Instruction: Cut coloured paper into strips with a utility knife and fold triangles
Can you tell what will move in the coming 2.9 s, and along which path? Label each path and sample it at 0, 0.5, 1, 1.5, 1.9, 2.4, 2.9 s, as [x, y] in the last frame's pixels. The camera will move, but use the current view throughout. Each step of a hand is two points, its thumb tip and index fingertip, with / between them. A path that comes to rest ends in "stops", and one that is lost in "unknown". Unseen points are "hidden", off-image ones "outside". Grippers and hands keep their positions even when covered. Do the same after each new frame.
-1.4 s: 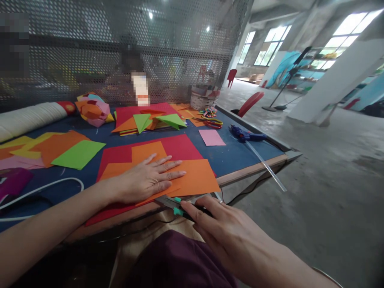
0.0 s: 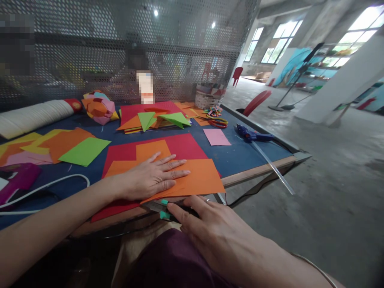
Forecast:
black and green utility knife: [175, 211] [199, 185] [211, 142] [221, 148] stops
large orange paper sheet: [167, 175] [164, 174] [163, 178] [163, 178] [163, 178] [163, 178] [159, 172]
folded orange paper triangle: hidden hidden [172, 176] [157, 142] [148, 122] stops
left hand: [177, 184]/[189, 173] [176, 181]/[181, 159] [170, 184]/[164, 176] unknown
right hand: [190, 227]/[166, 207] [217, 195]/[196, 178] [219, 145]/[211, 138] [196, 184]/[185, 175] [198, 174]/[184, 167] [199, 170]/[186, 153] [195, 166]/[184, 153]

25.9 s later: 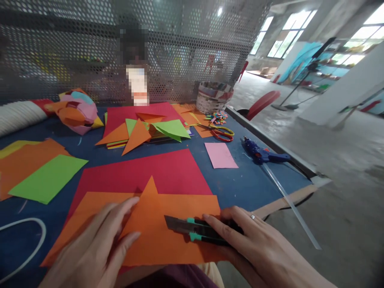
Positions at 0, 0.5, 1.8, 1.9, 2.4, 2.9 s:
black and green utility knife: [209, 232] [209, 253] [189, 274] [187, 274] outside [207, 280]
right hand: [222, 238]/[202, 218] [223, 271]/[203, 235] outside/[190, 265] outside/[187, 264] outside/[193, 285] outside/[206, 269]

